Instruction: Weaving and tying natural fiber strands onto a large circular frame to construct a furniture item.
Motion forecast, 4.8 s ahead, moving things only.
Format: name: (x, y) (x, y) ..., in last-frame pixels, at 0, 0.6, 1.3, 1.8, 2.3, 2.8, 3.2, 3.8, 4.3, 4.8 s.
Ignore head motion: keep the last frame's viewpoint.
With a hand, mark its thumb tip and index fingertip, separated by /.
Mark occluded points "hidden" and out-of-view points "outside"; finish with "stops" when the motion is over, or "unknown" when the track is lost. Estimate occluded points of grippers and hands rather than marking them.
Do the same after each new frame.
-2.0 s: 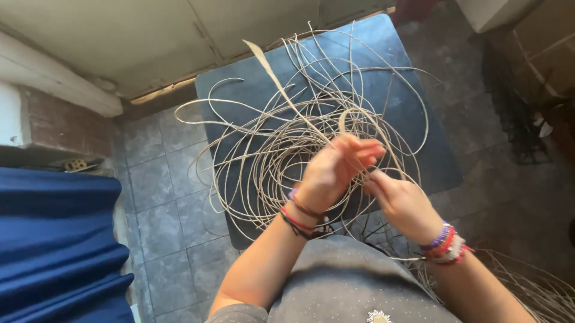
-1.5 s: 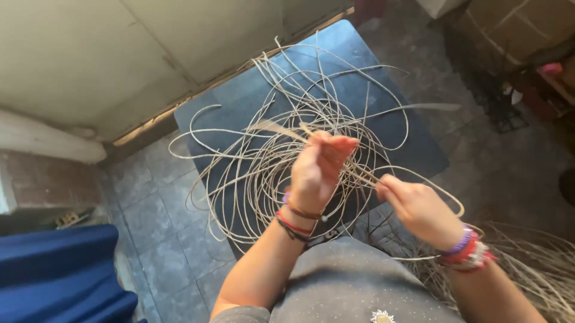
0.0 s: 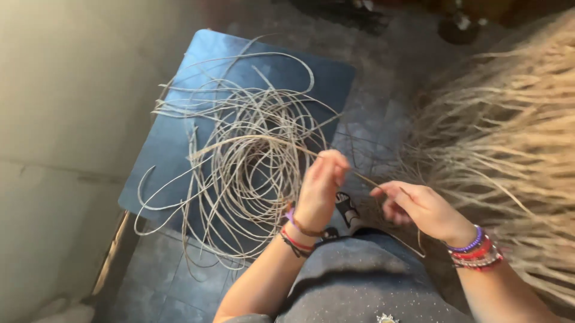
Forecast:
tan fiber strand: (361, 178) (457, 228) outside outside outside outside outside outside outside outside
left hand: (331, 161)/(346, 174) (444, 196)/(452, 209) outside outside outside outside outside outside outside outside
right hand: (391, 190)/(375, 200) (472, 252)/(457, 265) outside outside outside outside outside outside outside outside

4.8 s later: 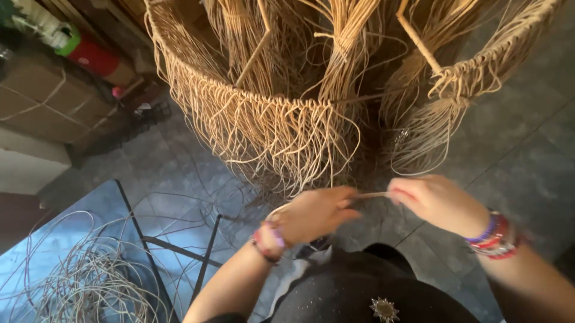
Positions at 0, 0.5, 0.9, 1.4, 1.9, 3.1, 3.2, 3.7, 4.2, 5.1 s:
tan fiber strand: (376, 195) (379, 155) (390, 137) (364, 104) (358, 105) (392, 113) (396, 115) (400, 118) (406, 118) (393, 126)
left hand: (358, 212)/(350, 205) (341, 155)/(345, 155) (350, 152)/(350, 148) (376, 132)/(358, 102) (373, 126)/(362, 102) (401, 135)/(399, 123) (404, 139)/(404, 133) (422, 165)/(392, 124) (428, 134)/(428, 141) (402, 172)/(394, 176)
right hand: (395, 196)/(404, 205) (418, 159)/(420, 169) (422, 132)/(411, 129) (377, 96)/(375, 93) (376, 94)/(379, 96) (399, 127)/(398, 127) (400, 127)/(398, 130) (412, 126)/(409, 118) (416, 121)/(415, 118) (410, 122)/(409, 121)

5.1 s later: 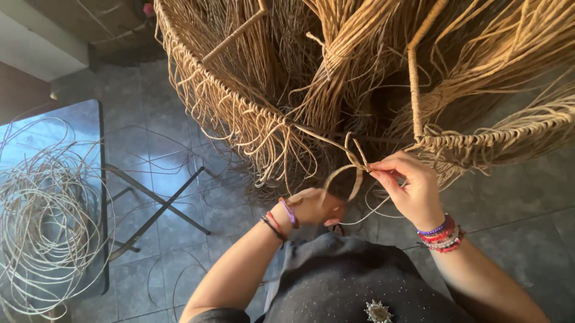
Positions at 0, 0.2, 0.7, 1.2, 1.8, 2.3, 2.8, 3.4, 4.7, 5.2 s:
tan fiber strand: (358, 163) (356, 165) (356, 164) (335, 162) (327, 137) (320, 136) (313, 142) (289, 146) hidden hidden
left hand: (350, 212)/(342, 211) (357, 191)/(353, 198) (339, 205)/(334, 200) (320, 183)/(318, 141) (296, 66)/(297, 100) (283, 59)/(288, 91) (288, 171)/(289, 199) (271, 176)/(278, 202) (77, 241)/(83, 234) (34, 254)/(32, 246)
right hand: (370, 169)/(369, 168) (368, 171)/(367, 171) (367, 172)/(367, 170) (342, 176)/(332, 197) (336, 166)/(338, 197) (333, 182)/(340, 205) (321, 195)/(317, 181) (341, 143)/(349, 140) (112, 250)/(87, 241) (91, 205)/(81, 199)

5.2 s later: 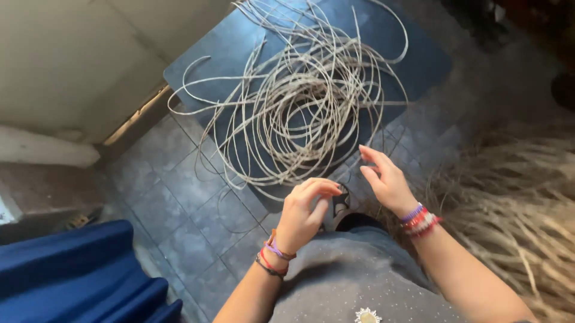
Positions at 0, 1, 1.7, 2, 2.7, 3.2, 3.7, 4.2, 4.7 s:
tan fiber strand: hidden (378, 91) (376, 99) (371, 110) (412, 170) (432, 232) outside outside outside
left hand: (329, 196)/(341, 195) (324, 56)/(338, 50) (298, 51)/(319, 59) (385, 103)/(398, 123) (367, 91)/(376, 105) (445, 200)/(446, 219) outside outside outside
right hand: (363, 167)/(361, 148) (406, 110)/(410, 113) (425, 141)/(426, 144) (393, 150)/(385, 142) (419, 231)/(412, 236) (423, 264)/(417, 259) outside outside outside

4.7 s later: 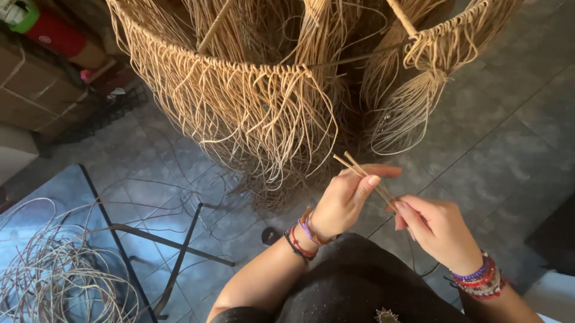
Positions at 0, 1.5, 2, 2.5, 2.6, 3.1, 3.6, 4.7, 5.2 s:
tan fiber strand: (388, 201) (398, 191) (375, 163) (358, 169) (352, 179) (346, 176) (340, 172) (306, 140) (323, 122)
left hand: (376, 176)/(395, 174) (402, 196)/(389, 144) (297, 177)/(299, 161) (304, 186)/(294, 176) (335, 201)/(329, 156) (317, 192)/(310, 174) (294, 174)/(295, 179) (241, 113)/(248, 117) (252, 111)/(257, 112)
right hand: (401, 205)/(394, 217) (393, 198)/(396, 201) (423, 181)/(423, 189) (406, 181)/(403, 186) (387, 185)/(390, 189) (386, 180)/(387, 183) (390, 178)/(390, 186) (357, 166)/(358, 172) (377, 140)/(381, 143)

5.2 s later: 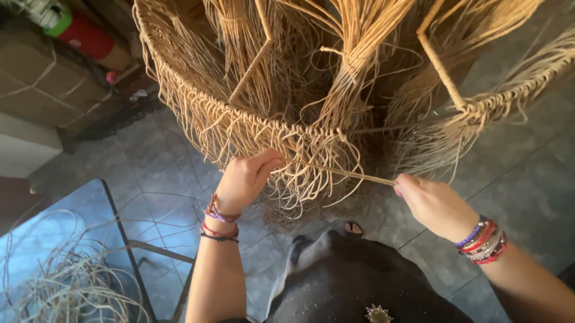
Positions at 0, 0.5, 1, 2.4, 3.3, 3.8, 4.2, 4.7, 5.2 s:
tan fiber strand: (350, 174) (374, 206) (359, 126) (394, 140) (398, 151) (394, 160) (391, 161) (390, 155) (384, 156)
left hand: (279, 162)/(283, 161) (311, 183)/(312, 170) (392, 169)/(376, 131) (406, 169)/(404, 165) (397, 182)/(393, 182) (405, 192)/(405, 199) (402, 203)/(394, 211) (402, 173)/(409, 179) (387, 185)/(382, 197)
right hand: (405, 194)/(409, 198) (431, 180)/(418, 176) (389, 113)/(391, 114) (409, 154)/(403, 149) (419, 153)/(415, 151) (414, 152)/(410, 155) (414, 153)/(410, 156) (410, 151)/(408, 154) (406, 153)/(406, 155)

